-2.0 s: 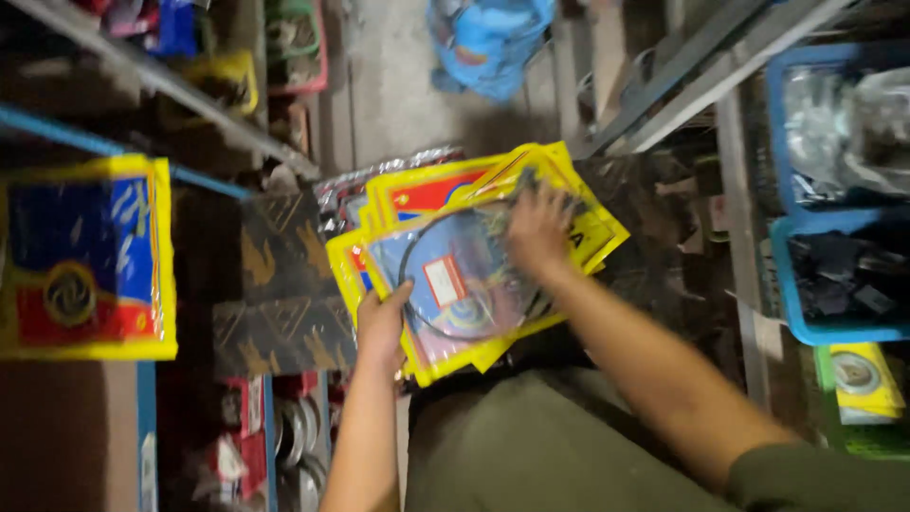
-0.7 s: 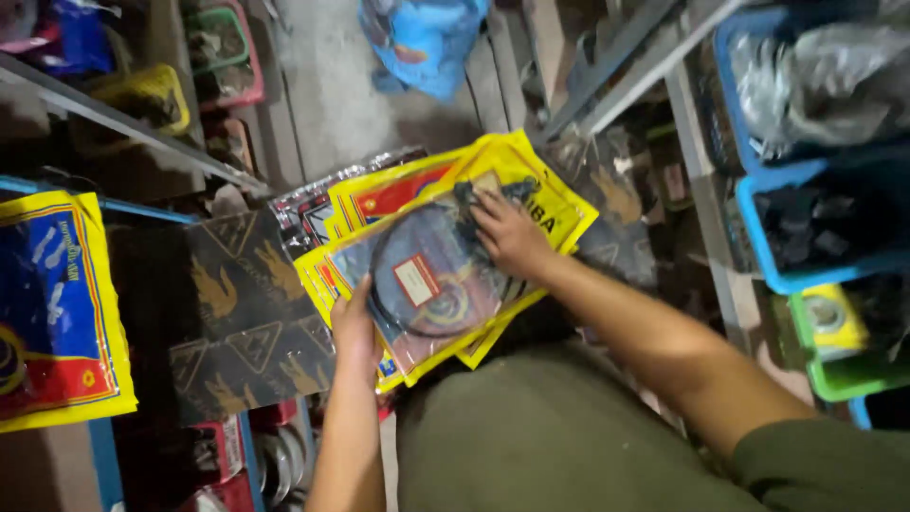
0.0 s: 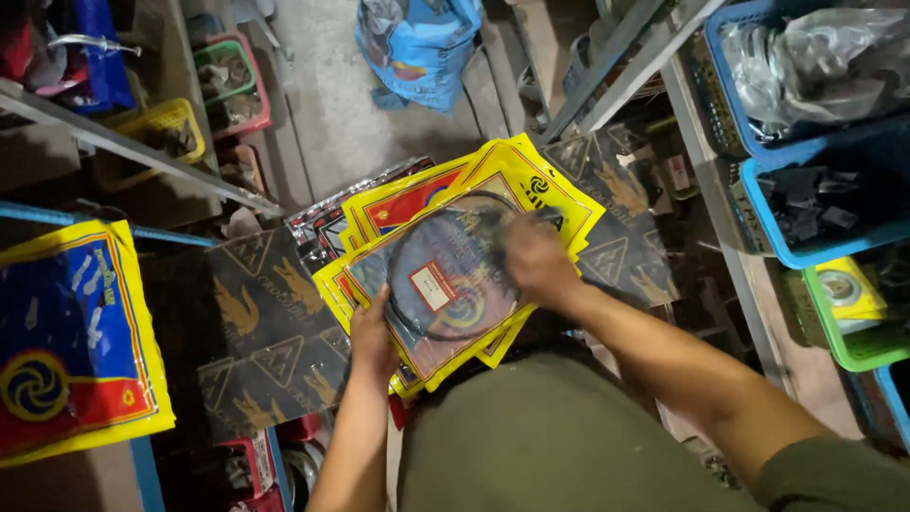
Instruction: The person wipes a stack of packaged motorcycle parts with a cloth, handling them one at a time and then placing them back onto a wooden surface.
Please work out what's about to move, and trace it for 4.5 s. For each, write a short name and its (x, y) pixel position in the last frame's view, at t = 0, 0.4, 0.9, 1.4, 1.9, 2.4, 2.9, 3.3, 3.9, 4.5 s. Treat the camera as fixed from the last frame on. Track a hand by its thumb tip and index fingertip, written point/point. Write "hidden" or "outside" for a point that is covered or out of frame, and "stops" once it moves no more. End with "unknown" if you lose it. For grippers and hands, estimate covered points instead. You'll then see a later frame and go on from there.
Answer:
blue-grey cloth: (520, 239) (398, 276) (524, 253) (506, 311) (424, 275) (367, 271) (486, 229) (512, 222) (475, 166) (549, 269)
yellow Mishiba parts packet: (458, 267) (472, 269) (462, 261) (449, 270) (444, 252) (449, 246) (446, 259) (471, 267) (489, 276) (455, 241)
left hand: (382, 287)/(387, 295) (370, 292)/(396, 286) (364, 292)/(382, 282) (479, 390)/(489, 382) (471, 330)/(446, 303) (475, 333)/(452, 301) (451, 319)/(421, 282) (462, 312)/(435, 277) (483, 342)/(465, 291) (470, 312)/(426, 257)
right hand: (509, 248)/(504, 238) (398, 306)/(388, 285) (498, 259)/(512, 233) (512, 384)/(513, 348) (436, 291)/(413, 278) (380, 296)/(361, 285) (489, 233)/(492, 209) (498, 246)/(490, 222) (478, 174)/(475, 159) (541, 281)/(534, 265)

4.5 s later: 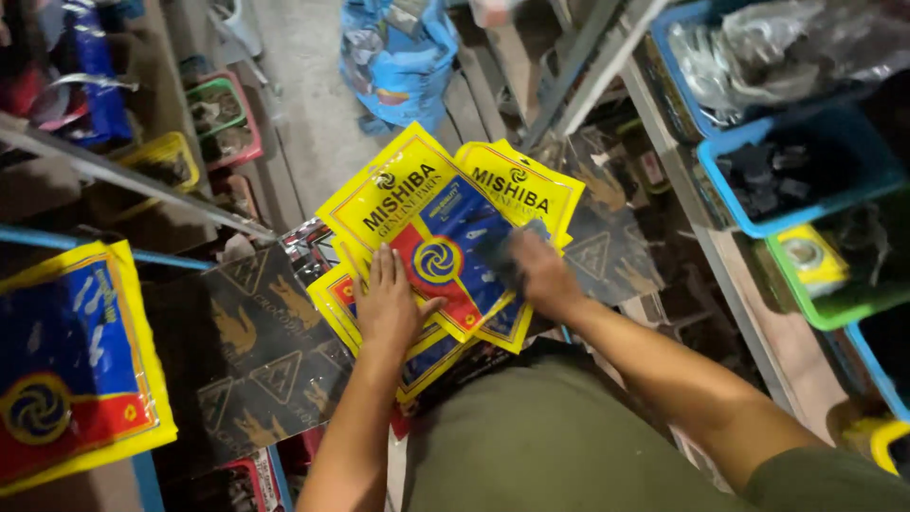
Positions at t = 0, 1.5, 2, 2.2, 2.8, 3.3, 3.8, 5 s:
blue-grey cloth: (515, 253) (398, 205) (437, 296) (469, 259) (444, 271) (421, 332) stops
yellow Mishiba parts packet: (424, 235) (451, 284) (473, 262) (478, 267) (298, 328) (86, 409) outside outside
left hand: (444, 302)/(397, 253) (449, 316)/(406, 304) (447, 299)/(435, 310) (453, 296)/(437, 296) (244, 379)/(228, 358) outside (158, 417)/(135, 391) (263, 326)/(231, 306)
right hand: (509, 266)/(501, 251) (399, 210)/(387, 197) (462, 312)/(441, 289) (481, 271)/(469, 246) (426, 291)/(420, 247) (161, 300)/(174, 267) (98, 312)/outside (225, 292)/(214, 292)

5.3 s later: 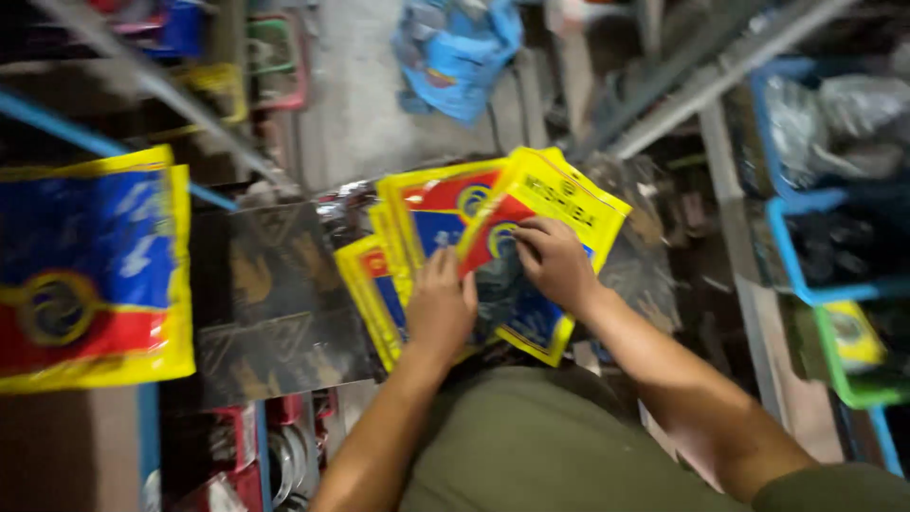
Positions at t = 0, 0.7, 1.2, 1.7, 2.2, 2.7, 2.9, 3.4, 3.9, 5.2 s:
blue-grey cloth: (500, 282) (530, 231) (499, 177) (501, 173) (433, 298) (442, 239) (478, 206) (471, 184) (501, 179) (360, 257)
yellow Mishiba parts packet: (537, 256) (520, 262) (482, 270) (498, 271) (493, 267) (498, 274) (491, 278) (487, 273) (447, 252) (450, 249)
left hand: (469, 278)/(454, 249) (472, 269)/(460, 269) (426, 307)/(406, 283) (440, 303)/(427, 295) (427, 319)/(429, 296) (438, 305)/(433, 296) (436, 308)/(432, 297) (438, 308)/(436, 301) (449, 322)/(441, 314) (465, 313)/(436, 268)
right hand: (518, 245)/(514, 234) (553, 248)/(550, 220) (503, 194)/(498, 164) (498, 176)/(499, 158) (458, 321)/(442, 294) (452, 253)/(444, 234) (482, 217)/(471, 208) (468, 199)/(466, 182) (509, 190)/(508, 179) (370, 267)/(359, 250)

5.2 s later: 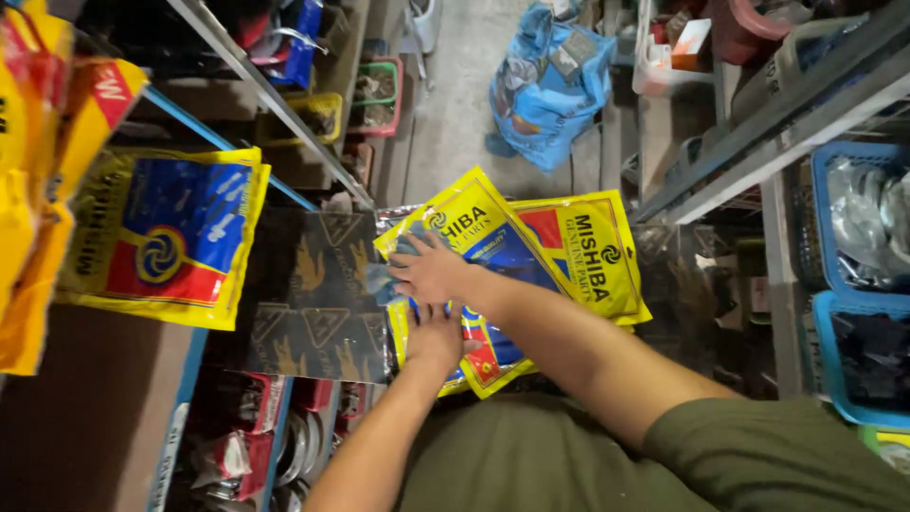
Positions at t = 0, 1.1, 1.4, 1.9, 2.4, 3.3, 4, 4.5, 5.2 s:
blue-grey cloth: (390, 276) (528, 298) (444, 235) (499, 329) (457, 249) (493, 328) (475, 280) (478, 294) (489, 318)
left hand: (477, 346)/(457, 298) (483, 346)/(459, 289) (482, 352)/(462, 293) (481, 349)/(459, 292) (481, 353)/(464, 296) (461, 317)/(466, 288) (487, 348)/(460, 310) (471, 332)/(462, 300) (481, 344)/(462, 290)
right hand: (397, 287)/(392, 270) (522, 322)/(524, 285) (454, 241)/(456, 198) (529, 345)/(505, 308) (467, 265)/(470, 227) (506, 335)/(506, 300) (481, 288)/(483, 255) (490, 296)/(493, 263) (505, 329)/(502, 289)

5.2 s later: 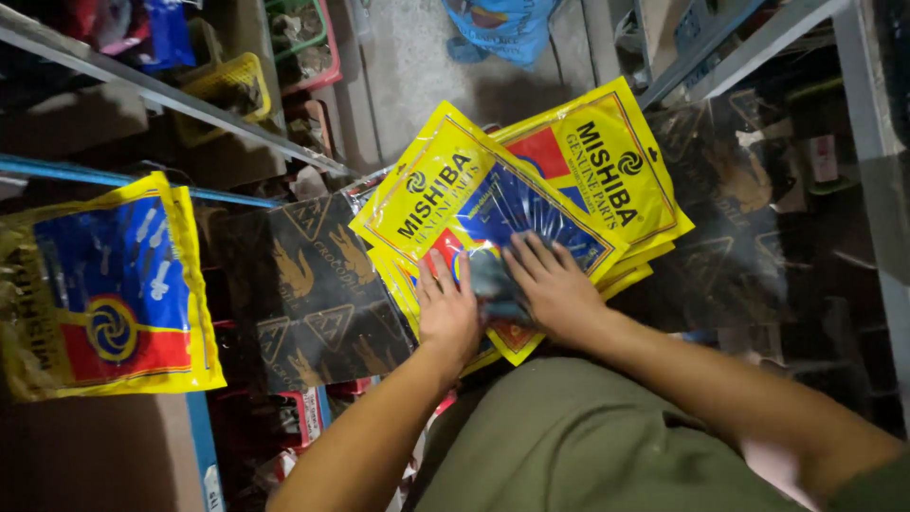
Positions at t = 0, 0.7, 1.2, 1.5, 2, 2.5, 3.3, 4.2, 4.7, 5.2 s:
blue-grey cloth: (496, 286) (405, 177) (488, 302) (360, 194) (507, 320) (484, 334) (479, 264) (422, 207) (464, 250) (512, 304)
yellow Mishiba parts packet: (483, 230) (479, 238) (476, 218) (479, 212) (481, 210) (475, 222) (528, 272) (512, 234) (511, 251) (508, 238)
left hand: (492, 311)/(460, 256) (503, 314)/(462, 256) (490, 313)/(444, 253) (501, 297)/(427, 266) (451, 290)/(424, 267) (444, 273)/(437, 285) (499, 319)/(480, 295) (492, 301)/(479, 286) (502, 295)/(475, 286) (486, 296)/(471, 265)
right hand: (516, 294)/(506, 251) (413, 180)/(405, 141) (501, 300)/(485, 264) (378, 206)/(357, 172) (526, 317)/(493, 299) (494, 338)/(469, 313) (497, 258)/(478, 233) (414, 247)/(400, 235) (484, 266)/(469, 250) (517, 333)/(506, 288)

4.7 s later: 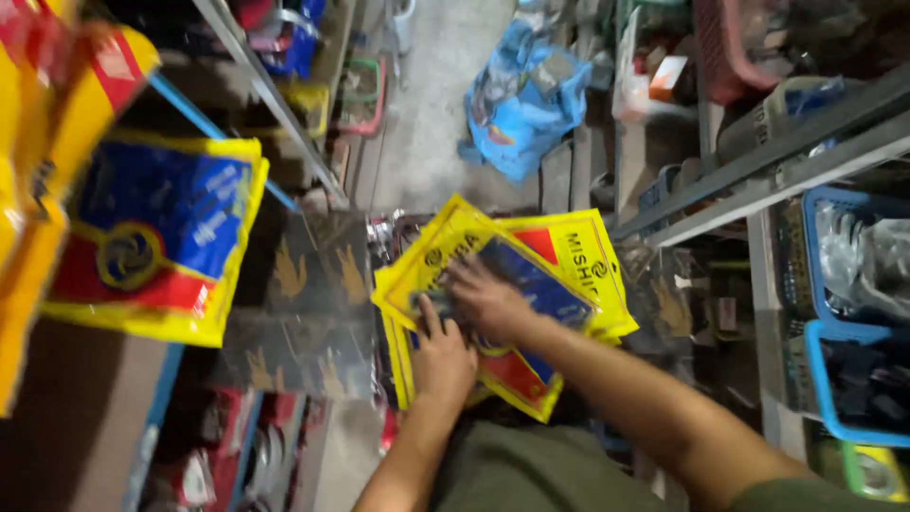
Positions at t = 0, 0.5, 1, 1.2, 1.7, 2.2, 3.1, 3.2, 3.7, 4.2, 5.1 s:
blue-grey cloth: (446, 294) (479, 352) (506, 334) (497, 346) (507, 266) (571, 256) (499, 337) (481, 341) (422, 312) (512, 271) (469, 339)
yellow Mishiba parts packet: (486, 306) (485, 293) (489, 309) (493, 302) (538, 323) (512, 323) (517, 323) (513, 319) (512, 323) (506, 329) (520, 325)
left hand: (470, 344)/(448, 330) (456, 341)/(449, 310) (492, 356)/(503, 324) (469, 373)/(488, 301) (500, 425)/(498, 373) (497, 367)/(491, 338) (474, 348)/(465, 291) (459, 347)/(458, 293) (472, 381)/(457, 361) (478, 387)/(460, 343) (475, 387)/(459, 331)
right hand: (461, 312)/(450, 296) (478, 380)/(476, 336) (514, 340)/(513, 318) (510, 361)/(518, 320) (503, 279)/(511, 252) (571, 277)/(579, 261) (509, 360)/(501, 331) (497, 366)/(481, 342) (438, 326)/(426, 314) (520, 294)/(512, 276) (483, 339)/(463, 329)

